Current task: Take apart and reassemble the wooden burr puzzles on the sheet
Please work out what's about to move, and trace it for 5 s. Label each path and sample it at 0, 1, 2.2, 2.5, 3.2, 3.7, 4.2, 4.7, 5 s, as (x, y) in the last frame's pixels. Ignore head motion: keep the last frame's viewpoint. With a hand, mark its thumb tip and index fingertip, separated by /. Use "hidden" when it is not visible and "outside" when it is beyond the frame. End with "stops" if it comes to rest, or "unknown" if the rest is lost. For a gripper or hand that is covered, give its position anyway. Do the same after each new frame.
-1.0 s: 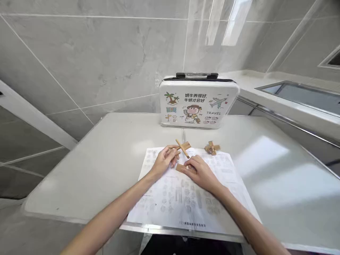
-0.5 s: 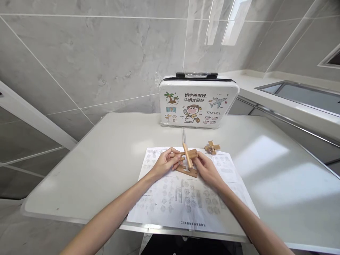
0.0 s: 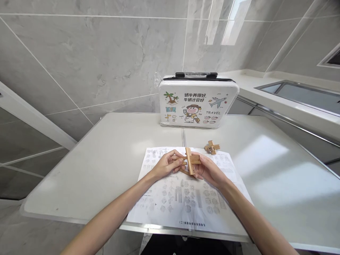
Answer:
flat wooden puzzle slat with centre slot: (189, 161) (204, 154) (192, 160) (191, 161) (190, 163) (187, 158) (168, 142) hidden hidden
flat wooden puzzle slat with side notch: (192, 159) (180, 150) (188, 168) (187, 169) (188, 170) (186, 165) (169, 148) hidden hidden
flat wooden puzzle slat with side notch: (186, 171) (186, 171) (186, 171) (186, 171) (189, 180) (185, 171) (171, 152) (169, 151) (166, 153)
left hand: (184, 161)/(181, 161) (175, 148)/(172, 151) (185, 174)/(183, 164) (182, 174)/(182, 164) (191, 191)/(194, 159) (188, 178)/(186, 157) (173, 155)/(167, 143) (171, 154)/(173, 144) (170, 152)/(172, 146)
right hand: (198, 156)/(185, 156) (203, 149)/(197, 149) (189, 159)/(188, 160) (189, 159)/(189, 161) (192, 158)/(189, 160) (195, 154)/(193, 153) stops

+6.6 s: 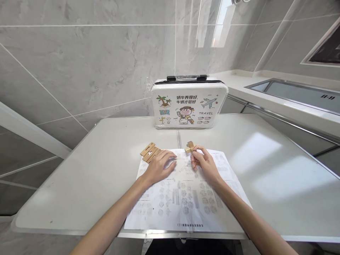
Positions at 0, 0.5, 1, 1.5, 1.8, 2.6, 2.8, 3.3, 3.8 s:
small chunky wooden burr puzzle: (191, 148) (180, 159) (176, 158) (181, 167) (181, 164) (178, 160) (177, 158) (179, 159) (179, 155)
left hand: (176, 163)/(178, 159) (178, 162)/(184, 160) (175, 169)/(177, 151) (179, 181)/(183, 158) (182, 177)/(181, 154) (181, 169)/(176, 151) (179, 167)/(174, 149) (179, 168)/(175, 150) (179, 165)/(174, 149)
right hand: (194, 152)/(194, 152) (181, 175)/(180, 175) (184, 166)/(182, 163) (178, 174)/(178, 173) (181, 169)/(183, 166) (181, 164)/(182, 158) (182, 162)/(182, 161) (181, 165)/(182, 160) (184, 160)/(183, 160)

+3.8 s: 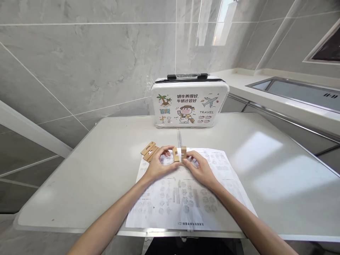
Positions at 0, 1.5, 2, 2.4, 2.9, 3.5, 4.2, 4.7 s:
small chunky wooden burr puzzle: (180, 154) (178, 166) (175, 168) (168, 165) (160, 161) stops
left hand: (179, 164)/(174, 148) (184, 179)/(181, 156) (180, 172)/(185, 163) (167, 167)/(175, 163) (181, 175)/(185, 173) (185, 182)/(190, 179) (183, 181)/(189, 179) (180, 174)/(184, 173)
right hand: (184, 159)/(183, 159) (185, 166)/(189, 168) (180, 169)/(182, 169) (182, 165)/(183, 167) (184, 165)/(183, 168) (184, 164)/(184, 168) (184, 163)/(185, 167) (184, 161)/(185, 165)

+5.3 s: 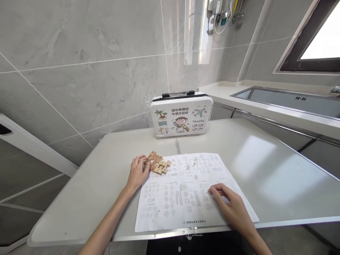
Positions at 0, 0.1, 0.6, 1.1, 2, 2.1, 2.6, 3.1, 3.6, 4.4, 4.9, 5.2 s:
flat wooden puzzle slat with centre slot: (150, 156) (150, 156) (152, 155) (152, 155) (146, 161) (142, 164) (139, 185) (153, 191) (175, 188) (176, 190) (174, 188) (175, 186)
flat wooden puzzle slat with side notch: (154, 159) (154, 159) (156, 158) (156, 158) (150, 164) (147, 166) (145, 188) (159, 196) (181, 195) (182, 202) stops
flat wooden puzzle slat with side notch: (157, 163) (157, 163) (159, 161) (159, 161) (154, 165) (152, 168) (150, 193) (166, 205) (187, 204) (188, 205) (197, 199) (199, 198)
left hand: (149, 163)/(150, 160) (150, 163)/(152, 160) (152, 166)/(156, 162) (153, 168)/(157, 162) (149, 177)/(153, 169) (147, 181)/(150, 173) (148, 214)/(151, 195) (162, 229)/(167, 207) (185, 225)/(190, 207) (175, 199)/(174, 189) (173, 192)/(170, 190) (174, 190)/(172, 193)
right hand: (212, 189)/(211, 194) (213, 191)/(212, 197) (213, 190)/(212, 196) (213, 191)/(212, 197) (213, 192)/(212, 198) (213, 192)/(212, 198) (214, 192)/(212, 198) (214, 192)/(213, 198) (214, 193)/(213, 197) (188, 218)/(188, 190) (196, 201)/(198, 184) (198, 198)/(198, 185)

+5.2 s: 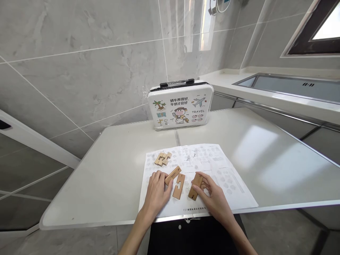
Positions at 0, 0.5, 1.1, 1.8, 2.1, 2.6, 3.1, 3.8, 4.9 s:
flat wooden puzzle slat with centre slot: (173, 175) (171, 176) (177, 180) (179, 182) (179, 182) (180, 184) (172, 178) (175, 179) (179, 182)
flat wooden puzzle slat with side notch: (195, 186) (196, 181) (184, 190) (186, 188) (185, 188) (186, 189) (182, 185) (183, 187) (179, 187)
left hand: (172, 179)/(170, 182) (169, 181)/(172, 180) (174, 187)/(178, 179) (176, 192)/(180, 180) (176, 192)/(180, 182) (178, 195)/(182, 183) (168, 189)/(170, 176) (173, 191)/(174, 177) (174, 192)/(178, 177)
right hand: (195, 186)/(196, 174) (198, 181)/(193, 180) (186, 188)/(181, 194) (188, 186)/(186, 195) (187, 186)/(186, 195) (187, 187)/(186, 195) (185, 191)/(183, 187) (188, 188)/(183, 191) (184, 192)/(179, 188)

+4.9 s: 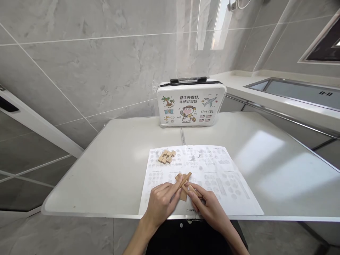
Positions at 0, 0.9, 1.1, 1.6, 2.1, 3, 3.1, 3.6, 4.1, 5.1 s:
flat wooden puzzle slat with centre slot: (184, 181) (186, 181) (186, 181) (183, 179) (176, 175) (186, 185) (186, 186) (187, 191) (184, 192) (224, 158)
flat wooden puzzle slat with side notch: (184, 193) (184, 193) (184, 193) (184, 193) (184, 193) (197, 183) (197, 183) (187, 189) (187, 191) (222, 154)
flat wooden puzzle slat with side notch: (183, 186) (185, 186) (185, 186) (184, 184) (177, 181) (183, 192) (184, 192) (186, 195) (186, 199) (225, 160)
left hand: (178, 190)/(184, 176) (179, 191)/(185, 177) (179, 191)/(185, 178) (176, 189)/(182, 176) (169, 182)/(172, 174) (174, 191)/(182, 184) (175, 191)/(183, 184) (177, 193)/(181, 190) (192, 224)/(179, 178) (180, 195)/(176, 173)
right hand: (189, 191)/(182, 186) (188, 192)/(183, 188) (187, 193)/(183, 188) (187, 194)/(183, 188) (183, 198)/(183, 175) (201, 182)/(192, 180) (201, 183)/(193, 181) (186, 193)/(186, 188) (189, 191)/(186, 190) (215, 162)/(229, 156)

